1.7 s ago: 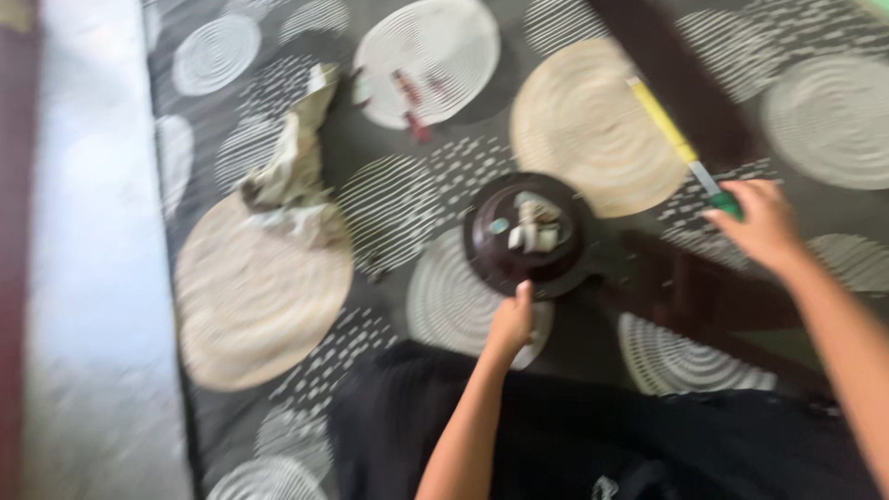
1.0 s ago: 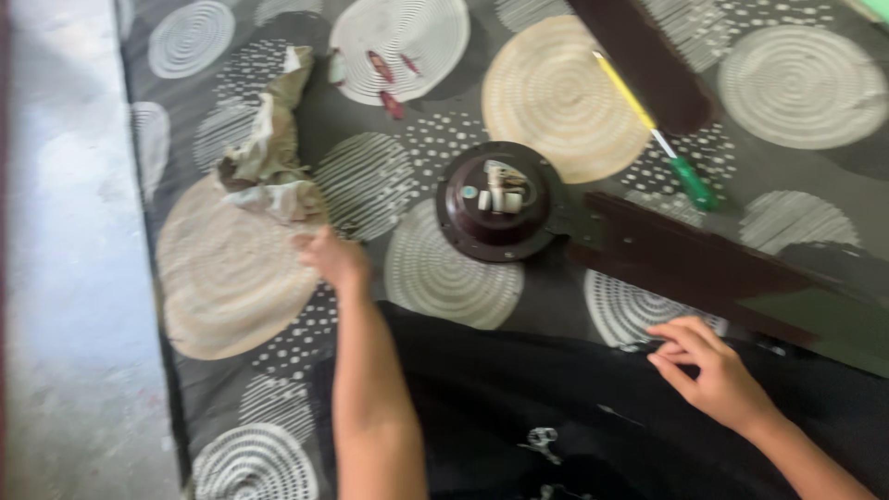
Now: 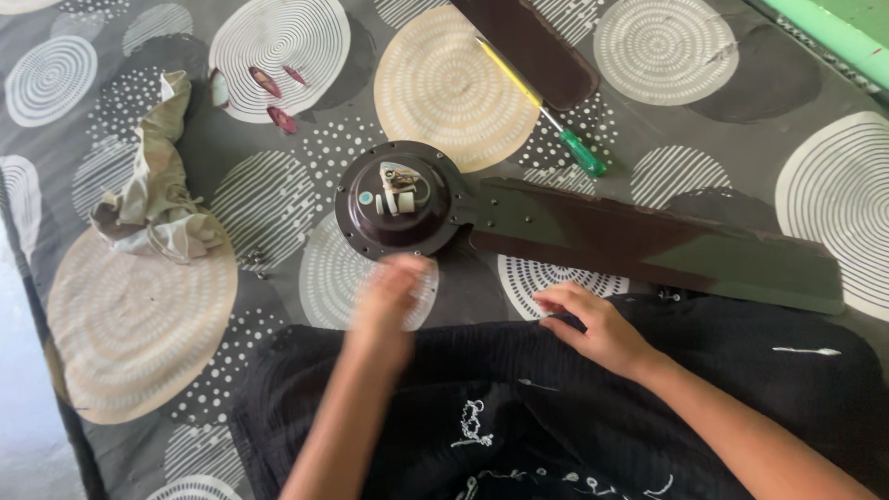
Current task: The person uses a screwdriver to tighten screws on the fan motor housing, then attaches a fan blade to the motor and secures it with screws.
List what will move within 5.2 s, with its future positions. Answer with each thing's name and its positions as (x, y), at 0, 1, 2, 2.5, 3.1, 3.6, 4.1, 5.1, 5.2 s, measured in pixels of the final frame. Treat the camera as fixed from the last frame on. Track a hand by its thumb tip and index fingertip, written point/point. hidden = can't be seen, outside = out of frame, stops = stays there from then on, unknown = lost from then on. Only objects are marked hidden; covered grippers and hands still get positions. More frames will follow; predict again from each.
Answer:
dark brown fan blade: (646, 246) (660, 246) (667, 246) (668, 245) (663, 237) (662, 233) (663, 237) (660, 246) (660, 247)
small metal screw: hidden (522, 253) (449, 215) (444, 214) (441, 212) (449, 218) (453, 219) (448, 221) (446, 223)
left hand: (409, 277)/(414, 270) (488, 256)/(506, 250) (488, 237)/(507, 233) (486, 238)/(506, 234) (485, 238)/(506, 233) (488, 238)/(509, 237) (488, 238)/(507, 233) stops
right hand: (542, 326)/(534, 297) (534, 256)/(525, 247) (456, 214)/(452, 209) (453, 218)/(448, 211) (464, 222)/(443, 207) (456, 226)/(457, 215) (459, 225)/(462, 215) (451, 227)/(454, 216) (451, 228)/(460, 214)

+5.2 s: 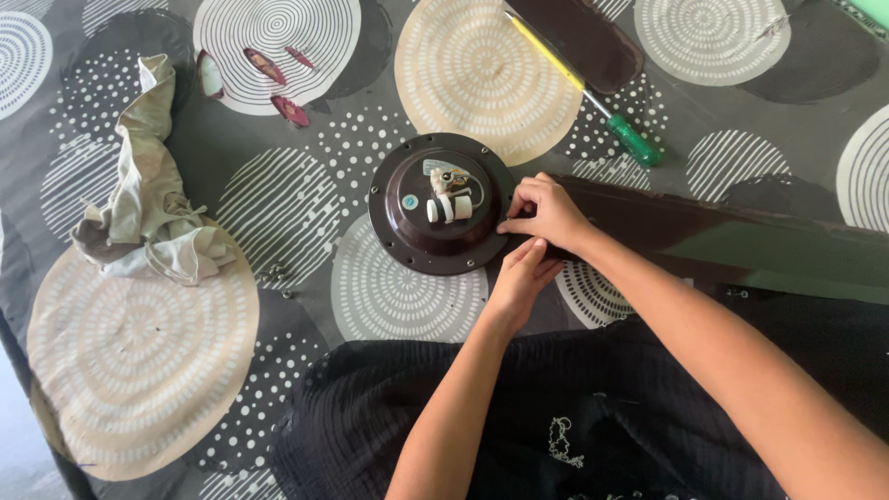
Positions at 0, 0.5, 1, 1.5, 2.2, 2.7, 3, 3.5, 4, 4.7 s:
small metal screw: hidden hidden hidden hidden hidden (280, 299) (341, 255) (514, 241) (517, 193) (511, 193)
left hand: (542, 239)/(558, 234) (541, 241)/(559, 235) (562, 256)/(568, 263) (588, 310)/(553, 327) (542, 295)/(522, 309) (294, 297)/(277, 302) (343, 265)/(341, 261) (519, 246)/(520, 234) (558, 247)/(575, 257) (555, 245)/(562, 258)
right hand: (508, 229)/(517, 214) (513, 230)/(506, 215) (510, 229)/(515, 214) (508, 228)/(512, 214) (514, 229)/(513, 217) (517, 232)/(519, 223) (538, 219)/(533, 201) (530, 239)/(515, 234) (524, 195)/(515, 187) (513, 203)/(516, 193)

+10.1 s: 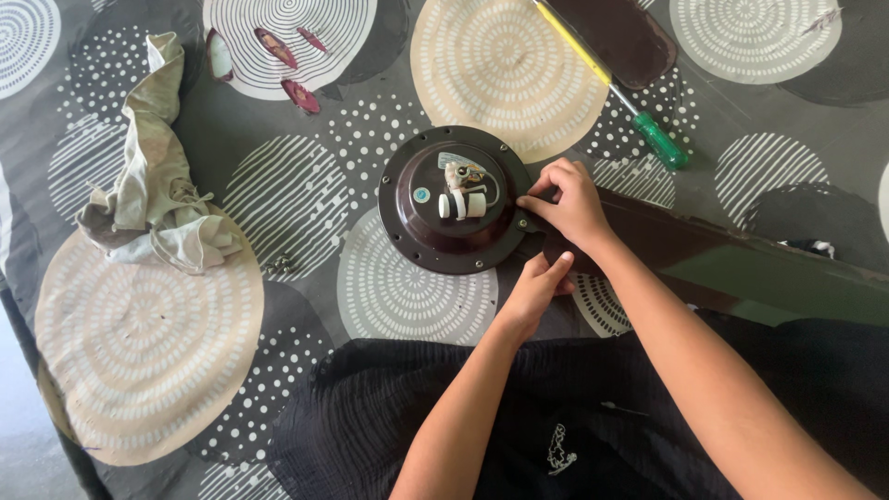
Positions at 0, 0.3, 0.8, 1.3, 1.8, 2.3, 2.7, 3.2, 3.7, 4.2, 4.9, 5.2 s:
dark brown fan blade: (729, 265) (729, 267) (705, 260) (729, 273) (741, 238) (733, 189) (724, 189) stops
small metal screw: (522, 222) (522, 222) (522, 222) (522, 222) (522, 222) (522, 222) (522, 222) (522, 222) (522, 222) (528, 198) stops
small metal screw: (524, 197) (525, 197) (517, 200) (542, 192) (542, 192) (542, 192) (542, 192) (542, 192) (542, 192) hidden hidden hidden
bunch of small screws and washers: (282, 265) (282, 265) (276, 263) (271, 261) (276, 266) (283, 268) (291, 262) (292, 267) (286, 272) (296, 274) (311, 277) (311, 277)
left hand: (570, 255)/(578, 260) (570, 253)/(575, 261) (261, 273)/(275, 277) (294, 269)/(289, 257) (303, 279)/(290, 257) (304, 268)/(298, 260) (307, 263)/(301, 256) (310, 255)/(302, 260) (300, 254)/(287, 268) (344, 236)/(349, 233) (349, 232)/(355, 225) (350, 233)/(355, 225)
right hand: (522, 203)/(535, 195) (530, 203)/(530, 195) (518, 203)/(531, 195) (542, 277)/(564, 221) (612, 247)/(595, 208) (622, 217)/(606, 190) (632, 274)/(636, 262) (615, 295)/(618, 279) (536, 209)/(537, 192) (531, 208)/(521, 197) (539, 207)/(528, 187) (538, 209)/(519, 197)

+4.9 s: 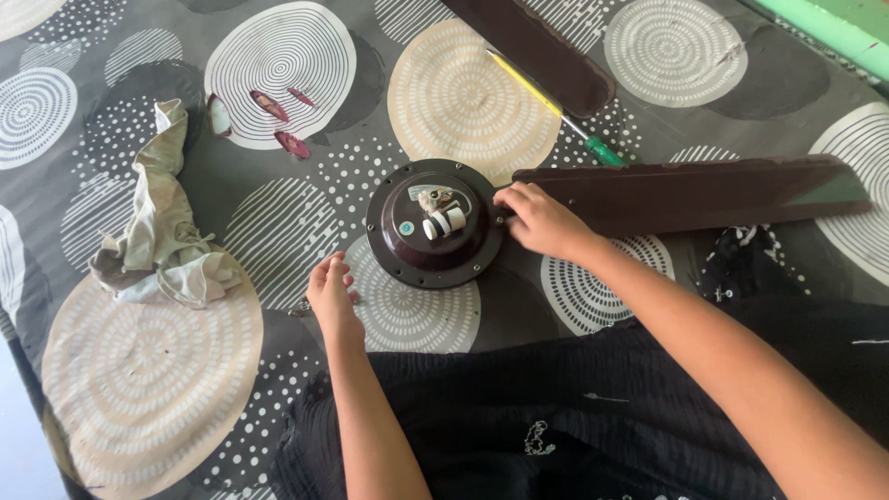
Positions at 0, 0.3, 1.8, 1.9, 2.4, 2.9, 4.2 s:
left hand: (337, 260)/(342, 254) (337, 261)/(342, 254) (364, 303)/(344, 304) (347, 296)/(336, 298) (277, 350)/(266, 333) (293, 337)/(280, 321) (311, 309)/(308, 300)
right hand: (511, 225)/(499, 207) (510, 227)/(491, 216) (510, 228)/(497, 221) (513, 233)/(498, 220) (499, 232)/(503, 223) stops

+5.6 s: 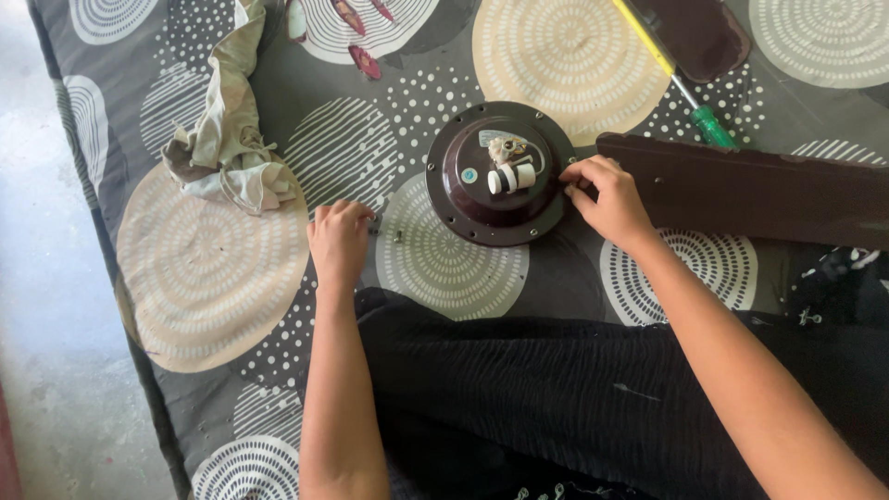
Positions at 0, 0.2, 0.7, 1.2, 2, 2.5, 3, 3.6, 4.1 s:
small metal screw: (568, 183) (570, 183) (570, 183) (560, 181) (537, 174) (537, 174) hidden hidden hidden
small metal screw: hidden hidden hidden hidden (540, 146) (540, 146) (550, 146) (563, 151) (552, 152)
bunch of small screws and washers: (364, 222) (365, 226) (332, 226) stops
left hand: (365, 218)/(369, 211) (363, 220)/(361, 209) (327, 210)/(304, 192) (397, 208)/(404, 200) (275, 248)/(276, 236) (283, 232)/(290, 219) (312, 214)/(321, 205) (307, 218)/(315, 208) (319, 216)/(330, 207)
right hand: (570, 189)/(567, 175) (567, 191)/(569, 169) (573, 191)/(570, 179) (561, 193)/(561, 169) (375, 242)/(376, 236) (356, 234)/(350, 217) (552, 152)/(560, 147) (566, 160)/(577, 148) (560, 156)/(552, 149)

